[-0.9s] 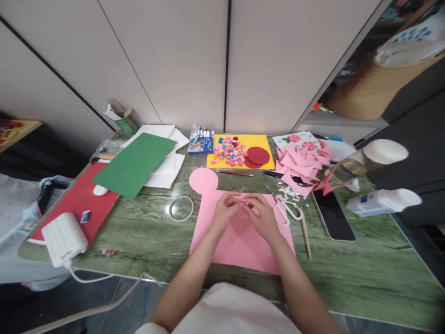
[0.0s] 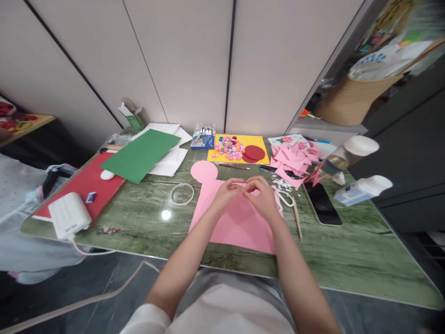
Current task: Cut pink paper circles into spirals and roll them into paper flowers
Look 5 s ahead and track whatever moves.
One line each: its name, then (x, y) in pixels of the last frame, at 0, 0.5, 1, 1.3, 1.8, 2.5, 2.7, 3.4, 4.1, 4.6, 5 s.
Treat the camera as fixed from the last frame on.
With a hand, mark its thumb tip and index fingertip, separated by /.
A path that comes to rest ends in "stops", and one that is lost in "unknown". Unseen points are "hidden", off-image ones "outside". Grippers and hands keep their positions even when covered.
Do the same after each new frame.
right hand: (244, 191)/(246, 191) (246, 190)/(240, 187) (246, 189)/(243, 185) (245, 188)/(240, 186) (242, 189)/(238, 187) (243, 190)/(245, 190) (244, 191)/(247, 192) (241, 192)/(238, 191) (245, 192)/(245, 191) (244, 190)/(242, 189) (245, 192)/(248, 192)

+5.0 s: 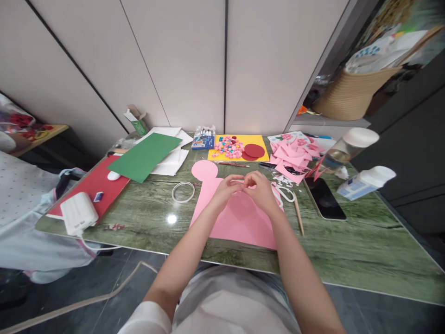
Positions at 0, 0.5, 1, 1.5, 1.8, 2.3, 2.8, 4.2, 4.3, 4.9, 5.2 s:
right hand: (243, 187)/(246, 186) (242, 185)/(238, 183) (244, 186)/(246, 186) (242, 185)/(237, 182) (242, 184)/(241, 184) (244, 187)/(246, 186) (242, 185)/(239, 183) (244, 185)/(246, 186) (244, 186)/(247, 186) (242, 185)/(241, 183) (241, 184)/(238, 183)

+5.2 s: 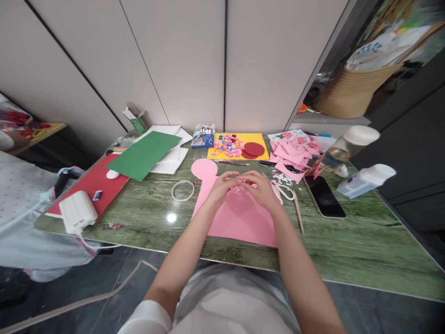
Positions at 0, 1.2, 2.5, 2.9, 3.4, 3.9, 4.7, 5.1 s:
right hand: (241, 183)/(238, 181) (241, 184)/(236, 182) (244, 182)/(243, 181) (245, 185)/(247, 184) (242, 186)/(240, 183) (243, 183)/(241, 183) (242, 186)/(238, 183) (243, 185)/(242, 185)

